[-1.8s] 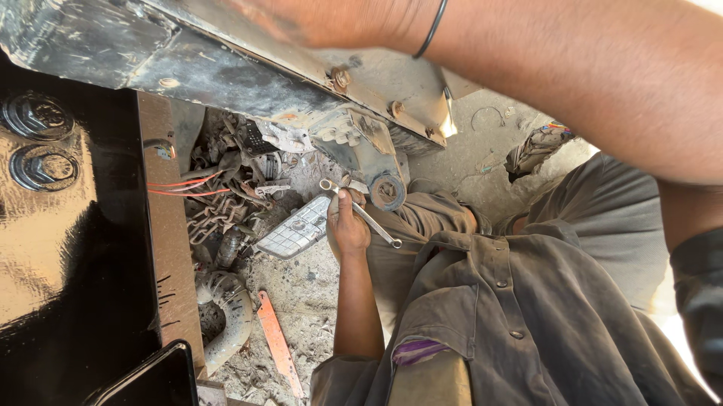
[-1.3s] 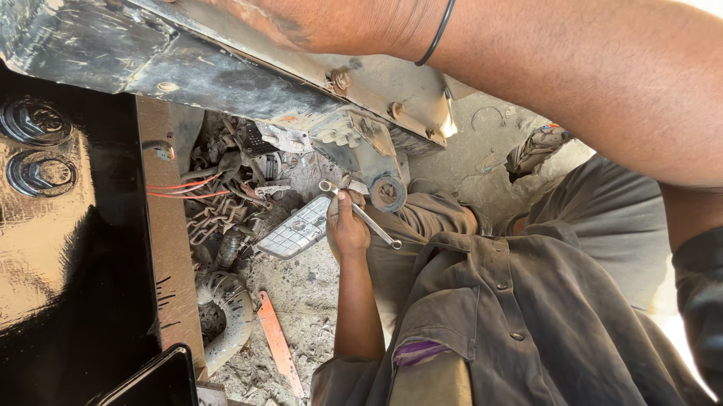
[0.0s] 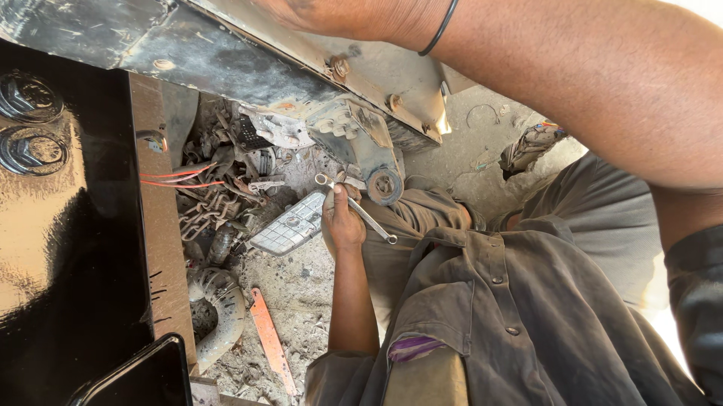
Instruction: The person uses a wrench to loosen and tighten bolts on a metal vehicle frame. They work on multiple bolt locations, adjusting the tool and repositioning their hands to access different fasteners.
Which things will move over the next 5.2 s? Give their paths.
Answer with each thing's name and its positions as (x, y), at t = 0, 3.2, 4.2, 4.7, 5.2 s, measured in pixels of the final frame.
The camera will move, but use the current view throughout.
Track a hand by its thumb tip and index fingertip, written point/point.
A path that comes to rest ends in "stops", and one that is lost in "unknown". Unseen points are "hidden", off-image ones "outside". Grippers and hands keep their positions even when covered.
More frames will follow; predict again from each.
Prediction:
silver double-ended ring wrench: (357, 209) (372, 212) (408, 206) (410, 207) (410, 220)
left hand: (336, 188)/(349, 196) (332, 189)/(352, 199) (388, 173)/(402, 184) (394, 175)/(408, 185) (384, 184)/(400, 193)
right hand: (270, 39)/(262, 20) (477, 116)/(477, 112) (432, 174)/(433, 169) (438, 198)/(430, 184) (435, 180)/(421, 174)

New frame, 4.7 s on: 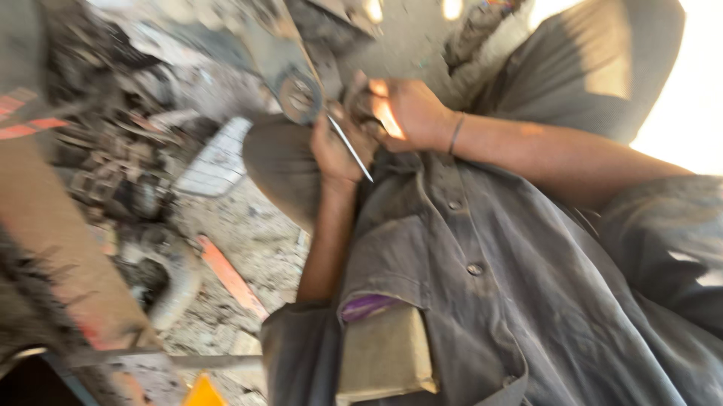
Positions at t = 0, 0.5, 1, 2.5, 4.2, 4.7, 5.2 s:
silver double-ended ring wrench: (347, 144) (349, 160) (352, 156) hidden hidden hidden hidden
left hand: (320, 106)/(339, 117) (309, 121)/(331, 129) (325, 122)/(340, 115) unknown
right hand: (378, 127)/(365, 110) (365, 108)/(347, 103) (353, 125)/(341, 119) outside unknown

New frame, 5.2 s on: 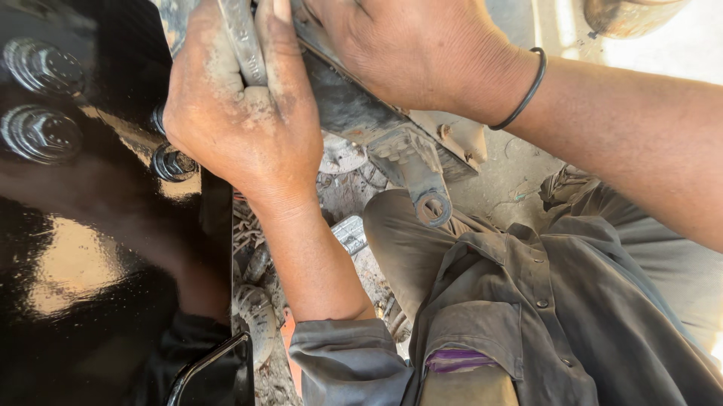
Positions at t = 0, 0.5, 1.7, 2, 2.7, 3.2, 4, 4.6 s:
silver double-ended ring wrench: (249, 54) (310, 184) (550, 214) (527, 200) (385, 85) (377, 104) (386, 81) (388, 113)
left hand: outside (331, 143)/(322, 148) (477, 289)/(467, 284) (472, 285)/(472, 275) (317, 72)/(319, 17) (295, 62)/(283, 28) (290, 55)/(281, 40) (293, 64)/(277, 29)
right hand: (338, 18)/(342, 8) (421, 124)/(418, 117) (518, 169)/(514, 179) (514, 171)/(501, 186) (352, 21)/(344, 88) (367, 112)/(345, 55) (385, 54)/(351, 77) (375, 65)/(348, 99)

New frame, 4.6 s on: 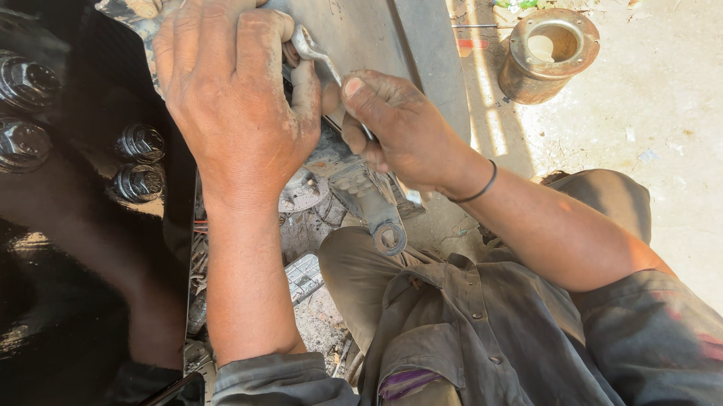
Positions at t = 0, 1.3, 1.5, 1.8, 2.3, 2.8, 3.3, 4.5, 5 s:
silver double-ended ring wrench: (361, 122) (383, 145) (367, 100) (368, 95) (360, 172) (365, 84) (378, 166) (388, 141) (369, 89)
left hand: (291, 78)/(285, 47) (292, 67)/(283, 45) (294, 66)/(283, 45) (290, 66)/(281, 29) (288, 80)/(276, 12) (291, 68)/(278, 25) (295, 74)/(287, 20) (300, 73)/(292, 19) (301, 80)/(291, 14)
right hand: (353, 82)/(330, 112) (353, 86)/(340, 41) (350, 73)/(325, 43) (343, 75)/(323, 49) (325, 83)/(324, 47) (345, 68)/(317, 44) (337, 62)/(327, 34) (360, 52)/(369, 69) (339, 64)/(326, 43)

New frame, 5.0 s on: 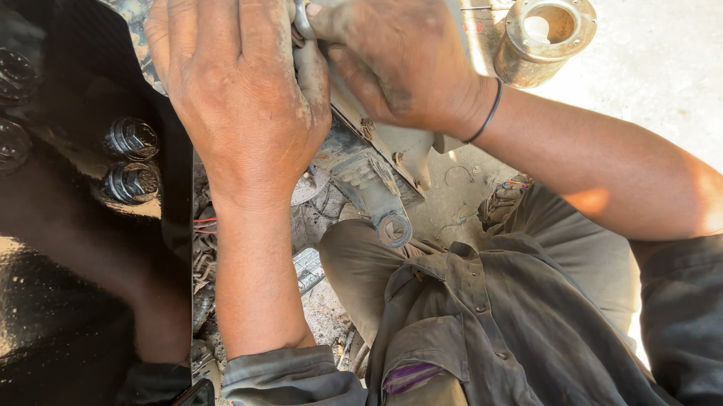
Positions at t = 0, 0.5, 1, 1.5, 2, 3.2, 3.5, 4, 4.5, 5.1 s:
silver double-ended ring wrench: (367, 73) (399, 108) (379, 156) (394, 95) outside (448, 208) (459, 243) (458, 254) (433, 269) (426, 279)
left hand: (290, 67)/outside (291, 63)/(280, 9) (294, 62)/outside (284, 57)/(283, 4) (259, 66)/(250, 23) (252, 27)/(242, 32) (277, 29)/(268, 21) (270, 43)/(254, 16) (265, 63)/(230, 53) (250, 54)/(230, 48)
right hand: (332, 46)/(316, 23) (374, 42)/(372, 48) (321, 73)/(339, 76) (357, 19)/(342, 14) outside (383, 154)/(384, 159) (403, 205)/(403, 209) (410, 237)/(403, 232) (392, 266)/(395, 261) (386, 279)/(388, 274)

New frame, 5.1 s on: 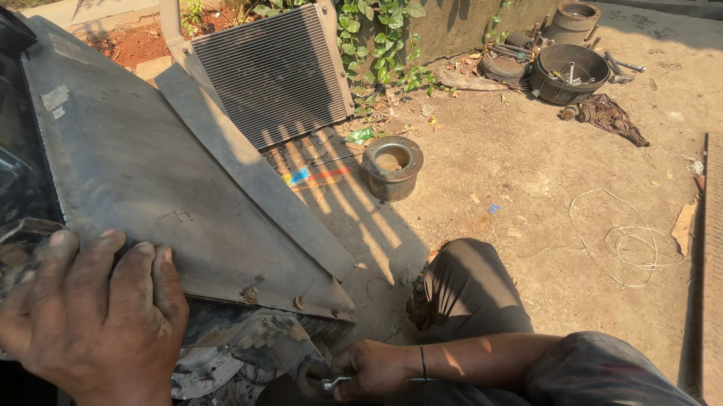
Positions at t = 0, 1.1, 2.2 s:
silver double-ended ring wrench: (378, 381) (405, 352) (405, 353)
left hand: (151, 273)/(134, 275) (190, 241)/(174, 230) (191, 245)/(174, 236)
right hand: (341, 398)/(344, 391) (382, 365)/(386, 366) (382, 364)/(388, 364)

